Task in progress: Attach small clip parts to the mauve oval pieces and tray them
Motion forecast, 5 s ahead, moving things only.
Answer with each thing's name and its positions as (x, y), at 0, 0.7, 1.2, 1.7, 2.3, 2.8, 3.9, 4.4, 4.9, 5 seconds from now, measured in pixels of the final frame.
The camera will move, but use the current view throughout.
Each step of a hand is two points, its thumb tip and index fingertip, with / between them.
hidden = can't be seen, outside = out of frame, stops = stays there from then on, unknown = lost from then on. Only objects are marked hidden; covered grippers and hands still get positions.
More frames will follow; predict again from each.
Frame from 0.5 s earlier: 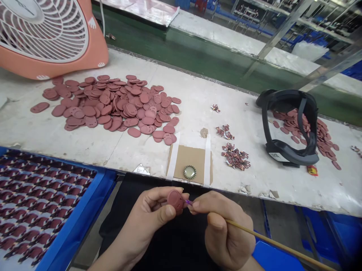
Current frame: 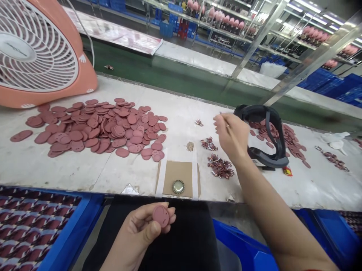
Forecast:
wooden applicator stick with purple tip: (227, 126) (208, 126) (238, 207) outside outside outside outside outside outside outside
mauve oval piece: (161, 217) (151, 215) (145, 230) (155, 252) (157, 250) (156, 242) outside outside (143, 260) (148, 251)
small maroon and white clip part: (199, 123) (196, 123) (186, 172) (166, 240) (164, 247) (161, 240) outside outside outside (153, 259)
left hand: (164, 216)/(164, 206) (154, 215)/(156, 205) (145, 227)/(154, 217) (152, 253)/(162, 252) (156, 250)/(165, 252) (155, 236)/(165, 241) outside outside (145, 268)/(155, 262) (147, 253)/(156, 253)
right hand: (218, 118)/(213, 124) (195, 120)/(197, 118) (187, 179)/(184, 171) (169, 248)/(163, 241) (167, 258)/(159, 256) (168, 246)/(158, 247) outside unknown

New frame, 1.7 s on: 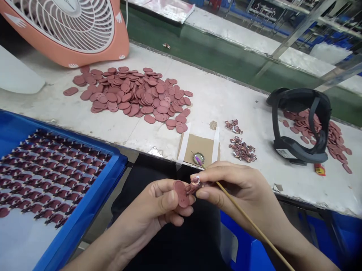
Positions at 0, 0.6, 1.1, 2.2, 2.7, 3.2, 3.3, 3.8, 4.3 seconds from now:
wooden applicator stick with purple tip: (248, 218) (240, 221) (237, 216) (220, 225) (216, 222) (213, 219) (213, 213) (217, 219) (192, 215)
mauve oval piece: (182, 193) (183, 194) (181, 189) (178, 205) (182, 231) (176, 198) (175, 194) (171, 192) (163, 175)
small maroon and white clip part: (193, 185) (190, 191) (188, 187) (190, 218) (189, 216) (188, 214) (184, 203) (178, 193) (173, 186)
left hand: (181, 192)/(187, 197) (184, 191)/(188, 198) (181, 183)/(187, 191) (178, 208)/(182, 209) (188, 233)/(182, 216) (177, 198)/(181, 201) (175, 192)/(179, 198) (173, 189)/(176, 195) (157, 188)/(154, 173)
right hand: (197, 191)/(193, 184) (194, 198)/(189, 194) (194, 191)/(187, 188) (191, 220)/(183, 213) unknown

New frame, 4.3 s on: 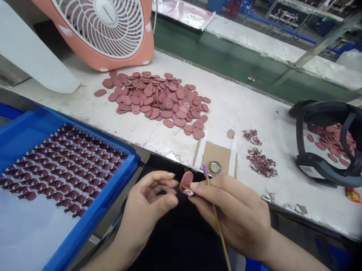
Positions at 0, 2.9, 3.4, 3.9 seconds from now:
wooden applicator stick with purple tip: (219, 230) hidden hidden (234, 209)
mauve oval piece: (186, 182) (21, 208) outside hidden
small maroon and white clip part: (188, 192) hidden outside hidden
left hand: (181, 195)/(175, 178) (43, 199)/(38, 196) (52, 141)/(51, 132) (139, 95)/(142, 98)

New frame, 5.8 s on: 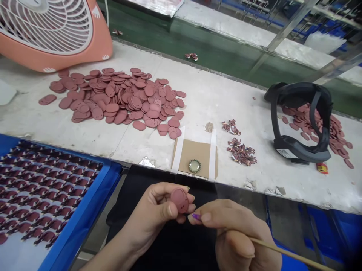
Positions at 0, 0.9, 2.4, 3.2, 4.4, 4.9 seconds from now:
wooden applicator stick with purple tip: (271, 247) (270, 185) (279, 207) hidden (241, 74) (201, 52)
mauve oval piece: (179, 201) (174, 192) (175, 193) (178, 194) hidden hidden
small maroon and white clip part: (117, 32) (117, 32) (117, 32) (117, 32) (117, 32) (148, 24)
left hand: (180, 205)/(185, 190) (176, 193)/(178, 183) (177, 196)/(180, 186) (180, 195)/(182, 185) unknown
right hand: (244, 255)/(204, 223) (213, 172)/(202, 173) (227, 187)/(207, 184) unknown

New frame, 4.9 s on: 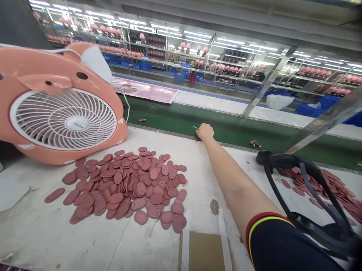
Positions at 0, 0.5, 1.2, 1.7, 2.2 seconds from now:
wooden applicator stick with purple tip: (196, 128) (246, 182) hidden hidden hidden
small maroon and white clip part: (183, 175) (197, 176) hidden hidden hidden
right hand: (195, 129)/(200, 128) (198, 169)/(198, 166) unknown

